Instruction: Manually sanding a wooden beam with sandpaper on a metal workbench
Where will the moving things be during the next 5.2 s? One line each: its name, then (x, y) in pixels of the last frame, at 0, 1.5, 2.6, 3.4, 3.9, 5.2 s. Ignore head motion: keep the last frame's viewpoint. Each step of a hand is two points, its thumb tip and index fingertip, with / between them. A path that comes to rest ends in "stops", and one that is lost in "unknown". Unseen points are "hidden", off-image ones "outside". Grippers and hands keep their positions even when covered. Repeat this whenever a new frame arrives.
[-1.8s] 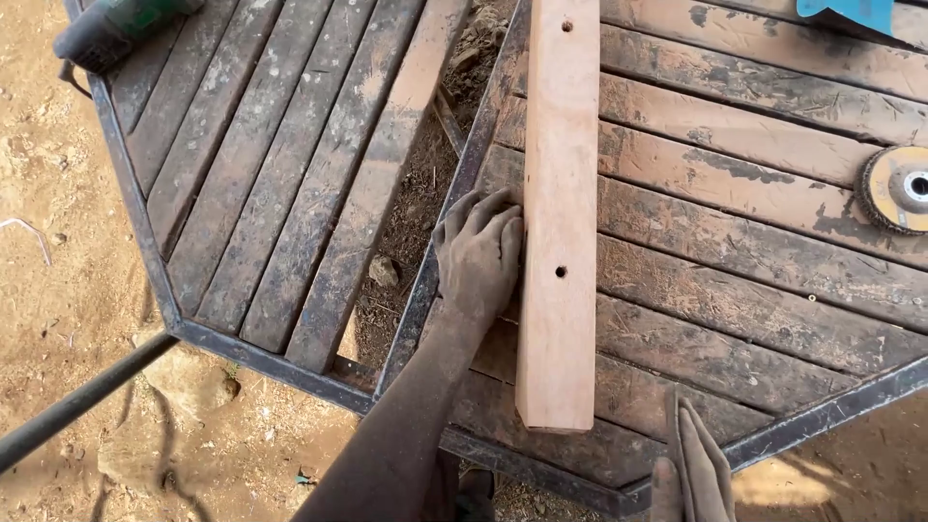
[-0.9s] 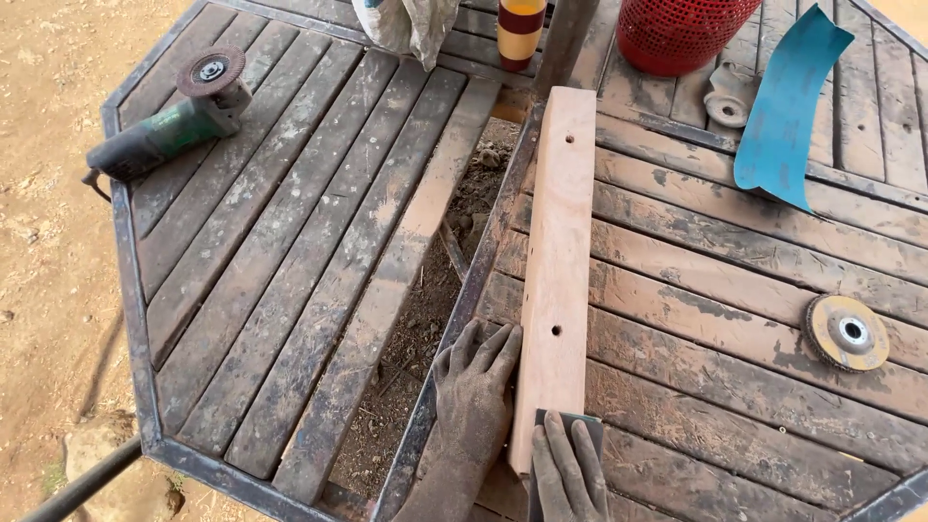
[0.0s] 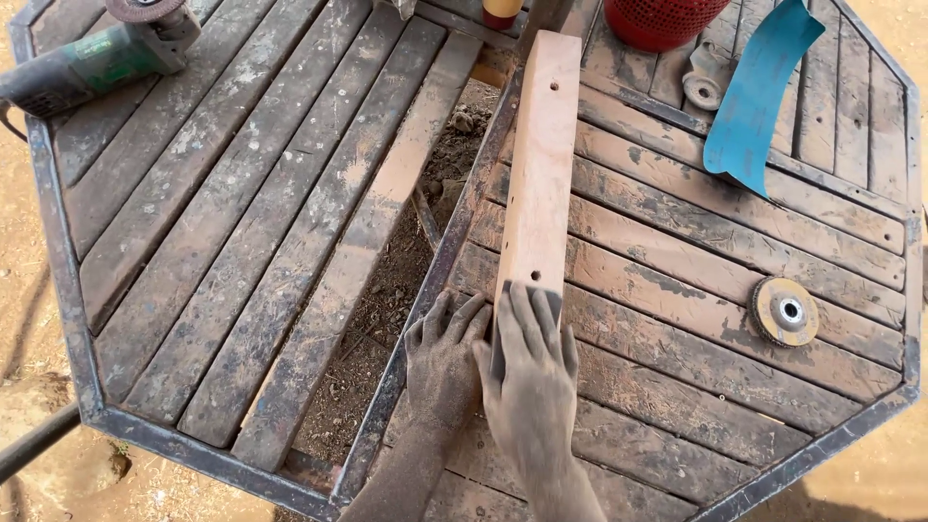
dark sandpaper block: (528, 336) (525, 380) (559, 295) (534, 293) (549, 183) (570, 45)
left hand: (485, 342)/(492, 307) (487, 341)/(492, 313) (477, 342)/(488, 308) (486, 273)/(476, 257) (494, 257)/(479, 227) (490, 240)/(476, 214)
right hand: (481, 342)/(508, 295) (488, 383)/(509, 338) (537, 315)/(536, 282) (504, 287)/(515, 242) (533, 189)/(540, 147) (560, 59)/(566, 30)

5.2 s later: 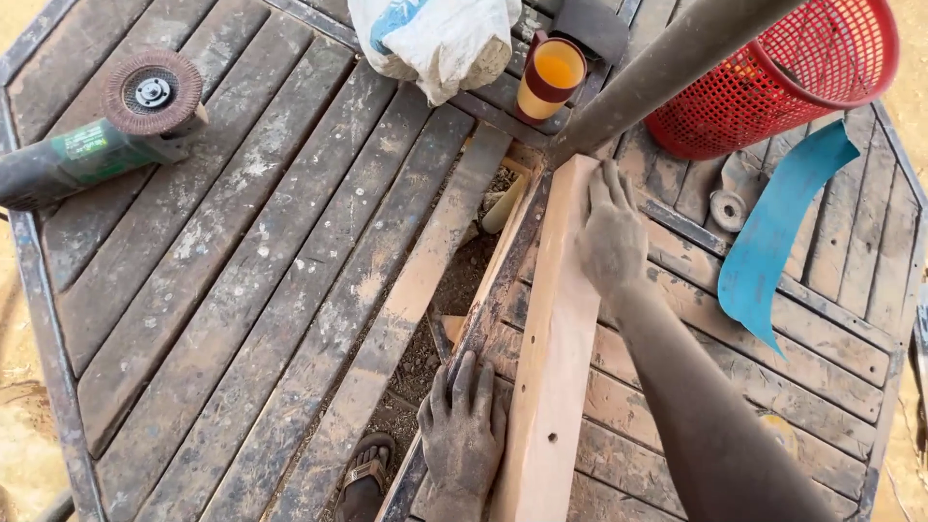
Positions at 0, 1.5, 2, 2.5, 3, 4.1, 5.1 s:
dark sandpaper block: (603, 191) (616, 200) (592, 228) (597, 194) outside (588, 377) outside
right hand: (591, 207)/(600, 171) (593, 216)/(597, 184) (568, 221)/(573, 187) (572, 209)/(574, 178) outside/(538, 483) (557, 386)/(556, 354) outside

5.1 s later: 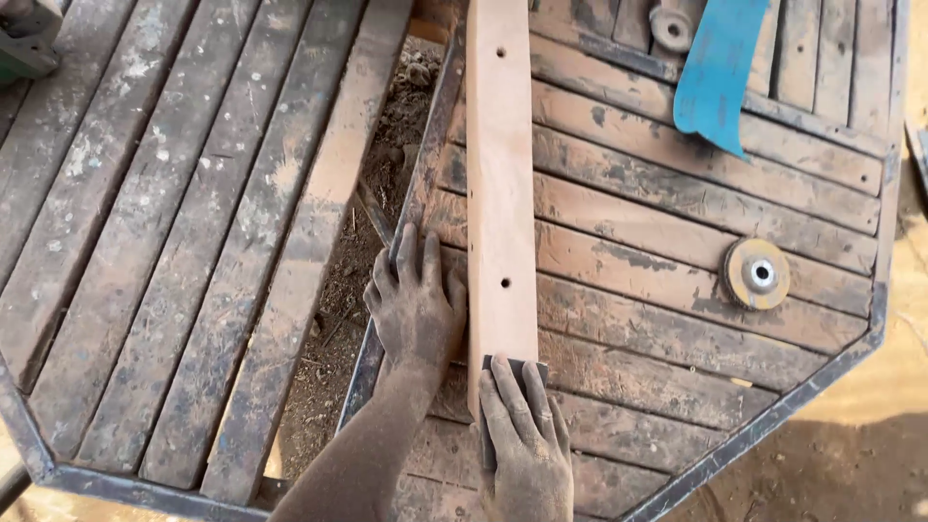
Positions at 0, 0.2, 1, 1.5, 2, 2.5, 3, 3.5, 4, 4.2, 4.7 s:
dark sandpaper block: (513, 409) (507, 233) (512, 279) (525, 195) (539, 238) (533, 269) (532, 198) (532, 221) (518, 236) (530, 295) (534, 3)
left hand: (448, 271)/(428, 233) (447, 262)/(420, 225) (445, 269)/(424, 232) (451, 277)/(431, 238) (452, 281)/(431, 240) (450, 279)/(428, 239) (452, 278)/(429, 235) (449, 272)/(426, 229) (445, 270)/(421, 228) (445, 260)/(423, 220) (439, 242)/(419, 210)
right hand: (486, 415)/(487, 363) (485, 241)/(483, 201) (459, 298)/(488, 248) (498, 208)/(510, 176) (520, 233)/(536, 233) (511, 243)/(548, 231) (511, 181)/(546, 178) (510, 196)/(542, 194) (497, 198)/(528, 197) (511, 239)/(539, 234) outside/(526, 7)

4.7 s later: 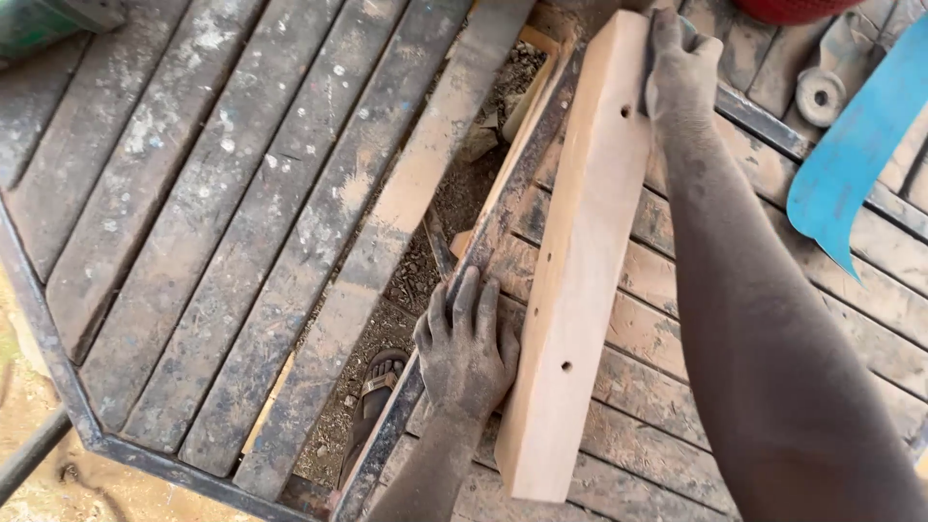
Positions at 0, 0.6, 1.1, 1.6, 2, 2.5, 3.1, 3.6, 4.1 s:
dark sandpaper block: (673, 51) (590, 353) (636, 125) (655, 85) (653, 120) (655, 72) (543, 452) (541, 373) (560, 416)
left hand: (506, 317)/(492, 279) (505, 327)/(489, 288) (503, 322)/(490, 283) (503, 313)/(490, 275) (503, 314)/(489, 273) (498, 308)/(484, 272) (497, 325)/(486, 285) (490, 328)/(479, 294) (497, 339)/(484, 303)
right hand: (660, 24)/(660, 48) (571, 321)/(619, 305) (617, 83)/(668, 94) (646, 39)/(670, 68) (654, 63)/(668, 95) (666, 15)/(678, 55) (533, 403)/(606, 379) (535, 328)/(604, 301) (551, 389)/(608, 363)

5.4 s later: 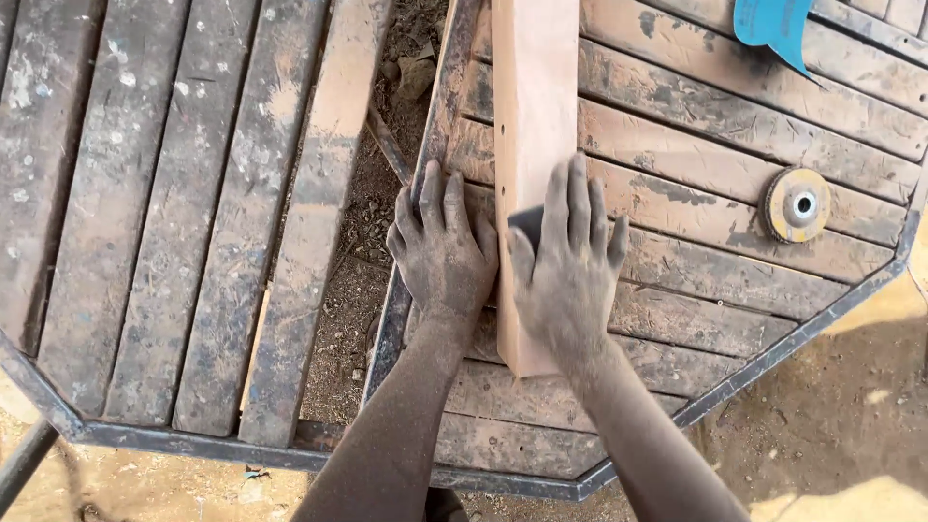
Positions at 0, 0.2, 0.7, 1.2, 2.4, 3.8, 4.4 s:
dark sandpaper block: (539, 251) (549, 275) (540, 265) (531, 256) (539, 264) outside (541, 339)
left hand: (474, 211)/(453, 176) (481, 212)/(457, 172) (476, 184)/(455, 154) (474, 211)/(454, 177) (479, 209)/(453, 169) (466, 175)/(443, 141) (465, 213)/(442, 173)
right hand: (510, 218)/(562, 158) (523, 245)/(583, 186) outside (505, 221)/(564, 159) (518, 223)/(579, 166) outside (523, 297)/(599, 255)

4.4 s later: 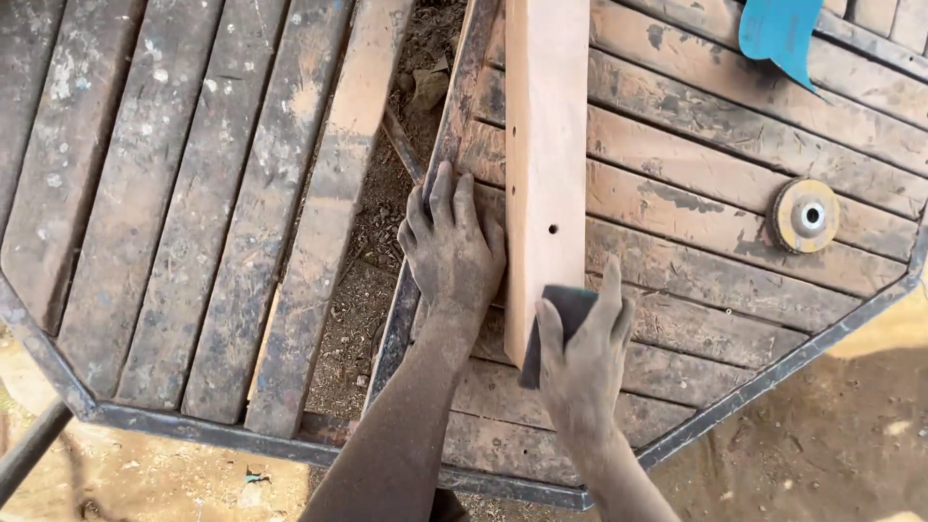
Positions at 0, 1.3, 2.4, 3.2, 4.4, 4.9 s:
light wooden beam with drilled holes: (547, 145) (496, 159) (509, 147) stops
dark sandpaper block: (560, 336) (539, 396) (498, 398) (488, 408) (507, 374) (509, 372)
left hand: (487, 214)/(466, 174) (482, 297)/(457, 251) (492, 446)/(495, 384) (511, 297)/(439, 240) (534, 432)/(509, 362) (525, 428)/(502, 350)
right hand: (543, 294)/(618, 256) (553, 382)/(582, 348) (510, 443)/(493, 378) (459, 415)/(469, 371) (503, 407)/(494, 341) (505, 425)/(503, 347)

